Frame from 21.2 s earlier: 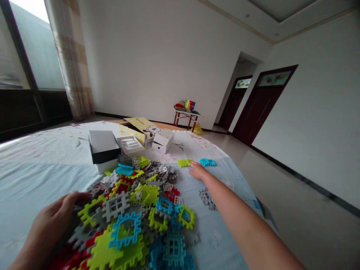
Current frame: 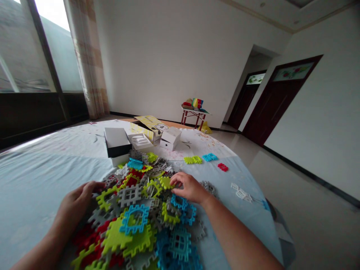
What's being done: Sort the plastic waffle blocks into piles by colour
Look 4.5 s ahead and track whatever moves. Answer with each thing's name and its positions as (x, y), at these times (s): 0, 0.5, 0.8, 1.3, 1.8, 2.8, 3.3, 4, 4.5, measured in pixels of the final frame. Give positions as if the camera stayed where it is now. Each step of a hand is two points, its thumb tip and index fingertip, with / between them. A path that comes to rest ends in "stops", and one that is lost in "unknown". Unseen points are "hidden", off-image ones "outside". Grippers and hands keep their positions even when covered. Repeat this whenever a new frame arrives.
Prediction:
solid lime green waffle block: (165, 182) (165, 182) (165, 182) (171, 173) (190, 157) (188, 160) stops
lime green waffle frame block: (152, 189) (152, 189) (152, 189) hidden hidden (146, 191) (149, 180) (175, 160) (198, 157)
left hand: (96, 184)/(102, 188) (113, 185)/(115, 177) (165, 186)/(160, 169) (174, 178)/(172, 167) (192, 160)/(188, 150) (152, 191)/(151, 185) (152, 174)/(144, 176) (180, 165)/(174, 156) (203, 157)/(195, 152)
right hand: (174, 191)/(171, 187) (199, 175)/(196, 175) (212, 176)/(210, 176) (216, 174)/(213, 174) (214, 174)/(211, 175) stops

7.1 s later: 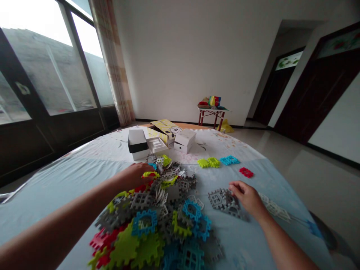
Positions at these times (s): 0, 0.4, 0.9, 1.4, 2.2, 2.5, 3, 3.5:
lime green waffle frame block: (150, 175) (153, 177) (157, 179) (182, 162) (205, 161) stops
solid grey waffle block: (173, 192) (173, 192) (173, 192) (173, 192) (173, 192) (173, 192) (176, 192) (193, 192)

